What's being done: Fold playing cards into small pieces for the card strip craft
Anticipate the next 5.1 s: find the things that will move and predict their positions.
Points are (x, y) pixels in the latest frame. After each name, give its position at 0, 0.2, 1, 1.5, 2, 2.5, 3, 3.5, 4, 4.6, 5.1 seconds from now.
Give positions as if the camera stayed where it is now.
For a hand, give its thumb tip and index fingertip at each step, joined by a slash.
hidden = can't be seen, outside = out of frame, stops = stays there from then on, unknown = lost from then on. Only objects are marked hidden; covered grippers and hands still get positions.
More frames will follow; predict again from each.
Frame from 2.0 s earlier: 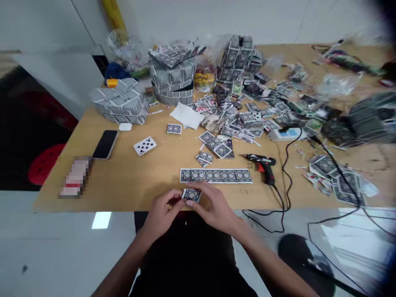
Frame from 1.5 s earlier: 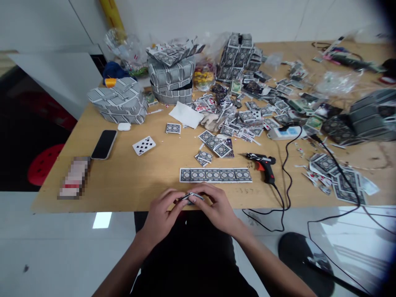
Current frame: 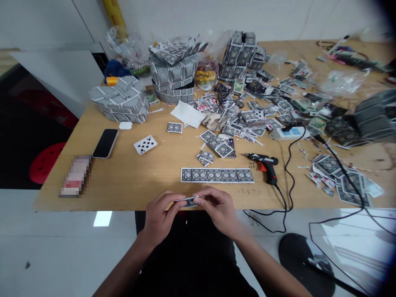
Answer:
folded patterned card piece: (189, 201) (188, 198) (189, 192) (188, 190) (189, 195) (190, 197) (190, 198) (189, 203) (191, 199) (189, 204) (192, 196)
left hand: (183, 200)/(186, 199) (181, 195)/(180, 189) (181, 198)/(182, 193) (182, 197)/(180, 197) (179, 193)/(178, 191) (180, 193)/(181, 195) (180, 195)/(181, 197) (185, 197)/(188, 196) (181, 195)/(182, 196) (185, 198)/(186, 196) (184, 197)/(180, 201)
right hand: (194, 199)/(194, 199) (194, 194)/(194, 195) (197, 197)/(195, 192) (196, 193)/(196, 184) (194, 194)/(194, 195) (194, 194)/(194, 197) (194, 195)/(195, 200) (192, 200)/(190, 203) (195, 199)/(197, 189) (193, 200)/(192, 197) (196, 195)/(196, 194)

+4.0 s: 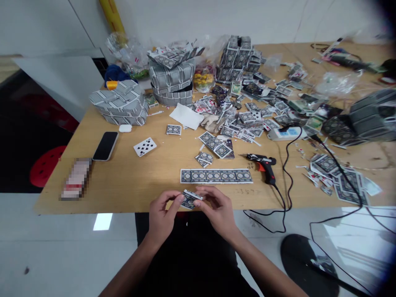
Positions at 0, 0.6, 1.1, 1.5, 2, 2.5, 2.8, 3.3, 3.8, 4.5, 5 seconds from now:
folded patterned card piece: (190, 200) (188, 205) (191, 197) (191, 201) (192, 204) (192, 204) (193, 203) (192, 198) (190, 198) (187, 195) (185, 193)
left hand: (180, 196)/(181, 197) (184, 199)/(185, 197) (183, 198)/(179, 202) (183, 200)/(183, 202) (183, 202)/(185, 205) (183, 200)/(184, 204) (185, 200)/(184, 203) (184, 194)/(185, 196) (181, 191)/(184, 195) (185, 195)/(184, 201) (182, 194)/(181, 189)
right hand: (194, 200)/(196, 190) (192, 200)/(192, 197) (195, 196)/(195, 195) (194, 194)/(191, 193) (195, 196)/(194, 198) (195, 198)/(195, 199) (196, 196)/(196, 198) (195, 195)/(197, 201) (194, 193)/(196, 201) (191, 190)/(190, 189) (193, 191)/(193, 185)

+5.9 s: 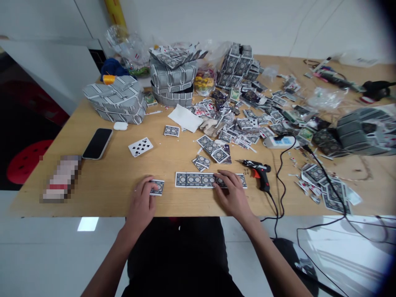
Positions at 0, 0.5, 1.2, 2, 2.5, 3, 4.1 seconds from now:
folded patterned card piece: (156, 187) (156, 188) (158, 186) (162, 192) (160, 196) (160, 195) (167, 200)
long patterned card strip: (210, 181) (208, 182) (208, 182) (207, 187) (207, 187) (209, 187) (213, 196)
left hand: (150, 194)/(157, 191) (150, 193)/(159, 189) (160, 196)/(162, 188) (159, 197)/(163, 186) (166, 202)/(161, 186) (167, 200)/(161, 184) (171, 206)/(171, 189)
right hand: (215, 183)/(213, 175) (208, 186)/(202, 180) (189, 192)/(186, 181) (192, 198)/(187, 184) (192, 198)/(185, 185) (192, 198)/(187, 186) (192, 192)/(184, 190)

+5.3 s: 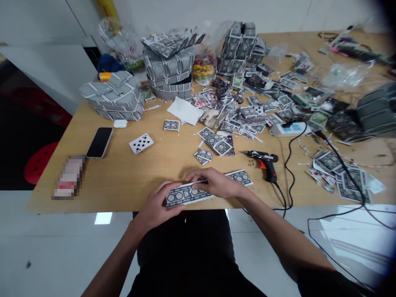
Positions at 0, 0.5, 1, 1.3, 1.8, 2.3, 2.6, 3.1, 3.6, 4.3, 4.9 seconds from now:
folded patterned card piece: (175, 197) (179, 194) (179, 190) (177, 184) (172, 176) stops
long patterned card strip: (216, 185) (217, 183) (216, 183) (211, 179) (206, 177) stops
left hand: (181, 204)/(181, 185) (185, 201)/(185, 183) (187, 194)/(187, 180) (185, 188)/(185, 175) (189, 194)/(190, 179) (190, 194)/(190, 179) (189, 192)/(189, 179) (139, 155)/(138, 146) (142, 152)/(140, 148) (142, 150)/(138, 141) (138, 146)/(133, 139)
right hand: (191, 188)/(185, 182) (190, 187)/(185, 180) (191, 182)/(184, 173) (193, 191)/(187, 175) (195, 185)/(188, 177) (196, 185)/(189, 177) (195, 186)/(189, 177) (194, 185)/(189, 176) (196, 186)/(190, 182) (215, 185)/(209, 181) (207, 182)/(199, 177)

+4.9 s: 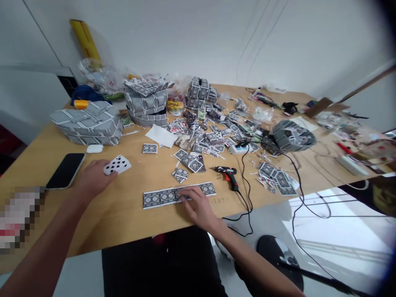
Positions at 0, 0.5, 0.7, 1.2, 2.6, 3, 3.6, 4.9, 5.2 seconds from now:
nine of spades card: (116, 165) (112, 164) (129, 169) (163, 216) (170, 209) (172, 210) (175, 210) (166, 226) (165, 229)
eight of spades card: hidden (107, 168) (107, 168) (107, 168) (113, 175) (149, 213) (161, 219) (169, 220) (167, 220)
left hand: (113, 172)/(108, 164) (112, 171)/(108, 163) (130, 180)/(126, 171) (162, 230)/(166, 215) (118, 173)/(114, 166) (152, 211)/(154, 206) (161, 222)/(157, 206) (161, 225)/(172, 221) (160, 228)/(171, 220)
right hand: (185, 199)/(178, 196) (183, 195)/(178, 193) (174, 191)/(173, 190) (166, 212)/(166, 202) (176, 205)/(171, 195) (173, 202)/(175, 193) (176, 211)/(176, 202) (177, 238)/(167, 236) (172, 237)/(164, 234)

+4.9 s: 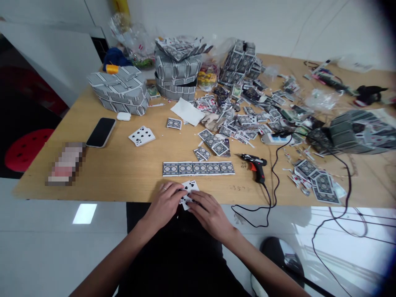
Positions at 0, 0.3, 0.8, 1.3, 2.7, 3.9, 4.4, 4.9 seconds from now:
nine of spades card: (185, 196) (184, 199) (182, 197) (181, 194) (195, 190) (192, 192) stops
right hand: (192, 209)/(184, 205) (188, 207)/(181, 203) (189, 210)/(182, 203) (183, 206)/(182, 183) (193, 197)/(190, 184) (193, 197)/(186, 196) (193, 197)/(186, 197) (197, 195)/(186, 195)

